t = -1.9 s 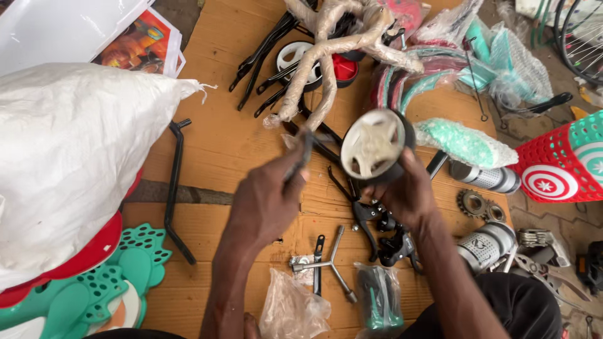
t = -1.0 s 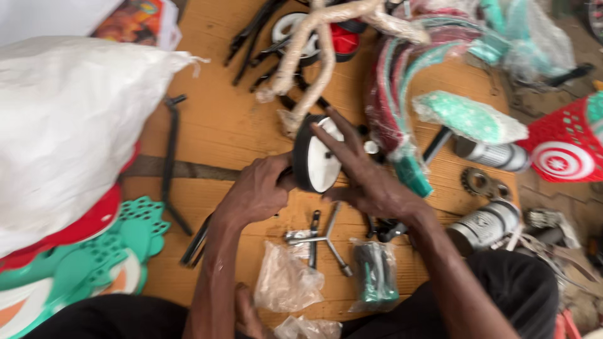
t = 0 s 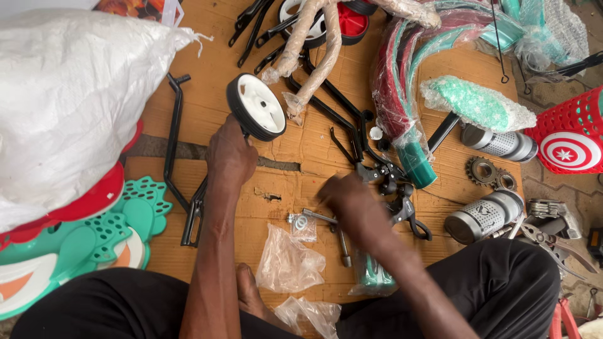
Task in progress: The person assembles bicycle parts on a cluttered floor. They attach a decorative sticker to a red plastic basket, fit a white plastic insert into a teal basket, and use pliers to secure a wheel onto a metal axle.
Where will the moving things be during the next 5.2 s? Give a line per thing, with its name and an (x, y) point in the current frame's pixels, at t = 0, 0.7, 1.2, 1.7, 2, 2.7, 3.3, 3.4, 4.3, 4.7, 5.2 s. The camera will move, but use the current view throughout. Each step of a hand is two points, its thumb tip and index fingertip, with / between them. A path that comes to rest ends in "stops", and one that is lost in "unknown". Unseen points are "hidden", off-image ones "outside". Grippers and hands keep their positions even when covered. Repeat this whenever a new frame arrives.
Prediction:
black bent training wheel bracket: (201, 193) (223, 183) (223, 183) (223, 183) (223, 183) (223, 183) (223, 183) (223, 183) (223, 183) (223, 183) (211, 202)
small clear hardware packet: (301, 226) (330, 161) (330, 153) (331, 154) (329, 151) (331, 150) (332, 140) (325, 158) (336, 145) (295, 173) (295, 173)
left hand: (247, 147)/(242, 127) (305, 130)/(296, 122) (325, 152)/(323, 153) (325, 156)/(319, 159) (319, 150)/(320, 152) (327, 154)/(319, 156) (339, 148)/(336, 150) (306, 128)/(303, 135) (293, 156)/(285, 155) (269, 108)/(261, 129) (263, 119)/(254, 119)
right hand: (326, 204)/(319, 197) (338, 156)/(327, 156) (339, 150)/(335, 155) (327, 160)/(323, 155) (334, 155)/(326, 149) (328, 158)/(325, 158) (336, 158)/(336, 147) (336, 158)/(334, 149) (350, 150)/(348, 141) (334, 166)/(329, 159) (326, 156)/(328, 154)

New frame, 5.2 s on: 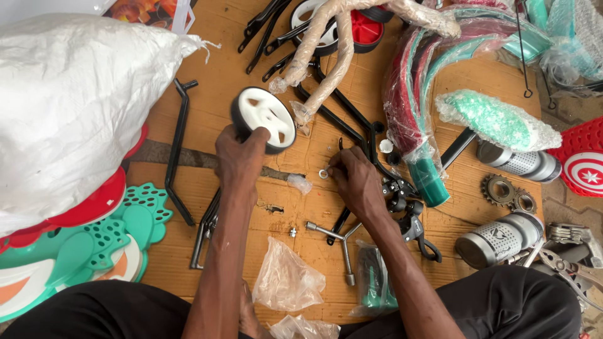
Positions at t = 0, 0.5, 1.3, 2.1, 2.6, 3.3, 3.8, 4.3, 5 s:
white training wheel with black tire: (264, 120) (314, 149) (317, 146) (311, 143) (319, 152) (326, 160) (325, 161) (323, 161) (306, 145)
black bent training wheel bracket: (209, 215) (227, 209) (229, 210) (211, 190) (214, 187) (220, 190) stops
small metal washer: (334, 158) (344, 149) (326, 150) (317, 148) (323, 157) (330, 165) (329, 167) (327, 167) hidden
metal cotter pin: hidden hidden hidden hidden (344, 153) (333, 161) (332, 162) (327, 162) (318, 149)
left hand: (267, 130)/(259, 129) (314, 149)/(309, 142) (315, 162)/(313, 155) (305, 157)/(303, 148) (312, 166)/(307, 152) (319, 176)/(313, 165) (318, 178)/(312, 171) (316, 176)/(311, 166) (308, 148)/(303, 139)
right hand: (332, 169)/(335, 166) (347, 152)/(347, 146) (332, 162)/(333, 152) (347, 172)/(345, 169) (355, 154)/(354, 147) (335, 164)/(336, 160) (337, 163)/(339, 160) (335, 165)/(329, 159) (339, 165)/(330, 146)

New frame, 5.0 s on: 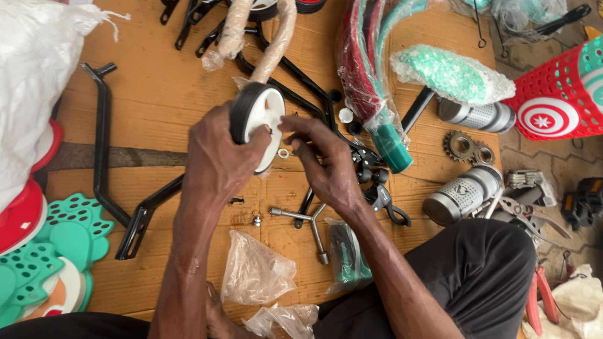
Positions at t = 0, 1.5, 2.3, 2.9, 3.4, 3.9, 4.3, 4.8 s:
white training wheel with black tire: (258, 127) (193, 54) (224, 77) (243, 90) (271, 121) (235, 75) (254, 80) (238, 96)
black bent training wheel bracket: (158, 198) (59, 138) (58, 118) (72, 121) (81, 143) (82, 138) (102, 118) (198, 127)
red-handled pliers: (539, 290) hidden (318, 175) (322, 170) (325, 155) (326, 175) (314, 179) (340, 210)
small metal washer: hidden (212, 75) hidden hidden hidden (252, 100) (255, 106) (259, 116)
metal cotter pin: (272, 129) (213, 73) (238, 98) (254, 114) (254, 106) (253, 98) (270, 102) (272, 118)
left hand: (260, 130)/(255, 121) (200, 81)/(183, 39) (226, 104)/(210, 55) (240, 117)/(240, 84) (255, 142)/(250, 129) (232, 105)/(228, 77) (255, 100)/(248, 68) (20, 28)/(183, 51)
right hand: (298, 144)/(285, 125) (534, 198)/(554, 182) (343, 210)/(331, 207) (340, 206)/(339, 197) (371, 188)/(359, 159) (356, 215)/(348, 197) (361, 206)/(319, 205) (371, 254)/(331, 237)

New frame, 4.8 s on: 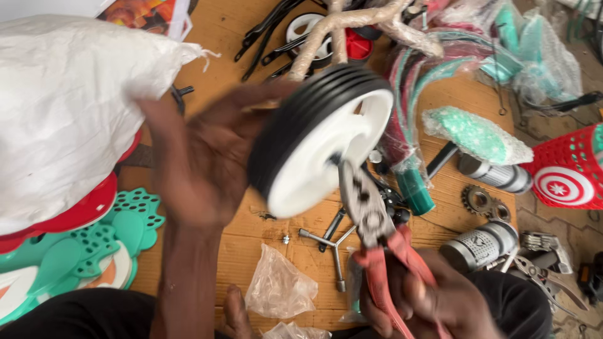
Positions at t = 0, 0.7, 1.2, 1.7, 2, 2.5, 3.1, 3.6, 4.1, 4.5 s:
white training wheel with black tire: (321, 141) (285, 224) (272, 186) (284, 195) (289, 198) (276, 183) (278, 186) (240, 154) (254, 156) (261, 156)
black bent training wheel bracket: (267, 156) (332, 172) (283, 87) (303, 103) (308, 113) (294, 83) (297, 76) (210, 54) (224, 51) (228, 51)
red-handled pliers: (382, 243) (359, 261) (345, 261) (334, 253) (334, 255) (326, 262) (325, 257) (317, 243) stops
small metal washer: (334, 158) (291, 230) (281, 192) (282, 192) (283, 192) (284, 193) (286, 197) (253, 157) (265, 160) (271, 159)
metal cotter pin: (337, 160) (293, 227) (281, 191) (282, 191) (282, 191) (283, 192) (285, 198) (253, 157) (265, 159) (271, 159)
left hand: (208, 85)/(281, 102) (314, 177)/(302, 202) (291, 128)/(298, 151) (307, 145)/(292, 169) (310, 155)/(287, 176) (292, 127)/(304, 144) (300, 128)/(299, 155) (225, 97)/(244, 96) (229, 98)/(251, 102) (241, 98)/(264, 99)
right hand: (400, 287)/(362, 268) (380, 301)/(373, 273) (357, 297)/(342, 292) (365, 285)/(350, 269) (367, 284)/(351, 271) (377, 293)/(329, 285) (361, 277)/(350, 293) (323, 270)/(328, 245) (376, 156)/(374, 147) (374, 155)/(376, 154)

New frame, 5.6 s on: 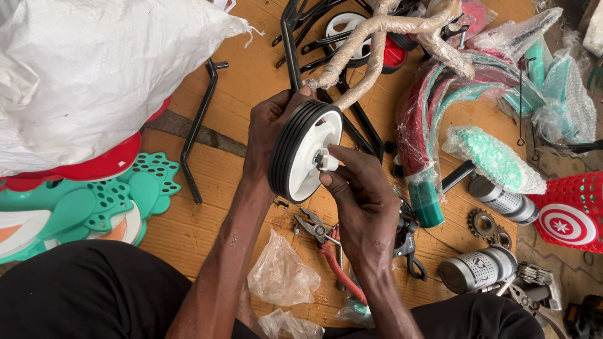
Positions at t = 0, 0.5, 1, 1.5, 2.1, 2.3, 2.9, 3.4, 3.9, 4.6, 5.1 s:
white training wheel with black tire: (306, 152) (311, 155) (311, 156) (312, 158) (313, 161) (313, 161) (311, 168) (311, 177) (307, 162) (349, 222) (584, 168)
black bent training wheel bracket: (290, 49) (297, 54) (299, 58) (300, 61) (305, 64) (306, 64) (320, 72) (328, 80) (304, 51) (433, 123) outside
small white hub cap: (328, 163) (329, 165) (326, 167) (325, 168) (324, 173) (324, 171) (325, 176) (319, 188) (314, 168) hidden hidden
left hand: (305, 86)/(319, 113) (314, 90)/(317, 121) (316, 93)/(317, 125) (318, 96)/(316, 126) (320, 102)/(321, 128) (321, 103)/(320, 129) (330, 111)/(328, 138) (333, 125)/(329, 146) (320, 105)/(326, 128) (387, 187)/(389, 158) (312, 105)/(313, 95)
right hand: (322, 181)/(330, 152) (325, 180)/(334, 162) (322, 184)/(331, 162) (320, 186)/(330, 161) (320, 188)/(329, 168) (320, 187)/(328, 168) (319, 191)/(345, 158) (318, 199)/(327, 146) (525, 214)/outside (408, 115)/(397, 107) outside

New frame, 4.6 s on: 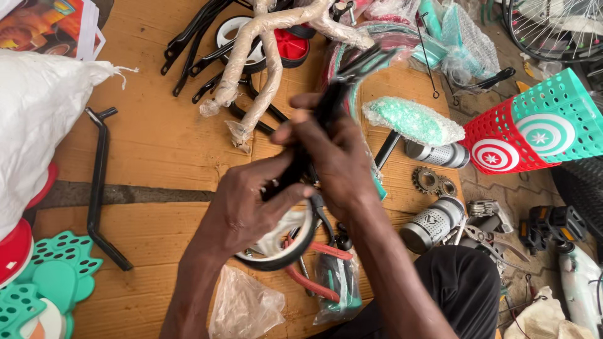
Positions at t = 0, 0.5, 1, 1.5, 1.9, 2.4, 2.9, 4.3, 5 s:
white training wheel with black tire: (277, 235) (486, 102) (459, 125) stops
black bent training wheel bracket: (325, 111) (505, 40) (406, 86) stops
black bent training wheel bracket: (273, 111) (273, 111) (273, 111) (288, 125) (311, 90) (176, 114) (167, 116) (259, 152) (257, 165)
white training wheel with black tire: (241, 41) (241, 41) (241, 41) (241, 41) (241, 41) (241, 41) (287, 71) (302, 137) (295, 142)
left hand: (307, 185)/(304, 155) (210, 125)/(210, 114) (174, 129)/(177, 121) (180, 136)/(179, 127) (215, 129)/(231, 141) (211, 119)/(208, 119) (190, 119)/(176, 117) (268, 149)/(248, 123) (269, 151)/(263, 132)
right hand: (299, 111)/(296, 102) (490, 57)/(488, 55) (392, 113)/(400, 95) (283, 100)/(287, 88) (319, 111)/(327, 120) (281, 64)/(279, 72) (310, 68)/(319, 66) (306, 150)/(284, 152) (294, 161)/(277, 162)

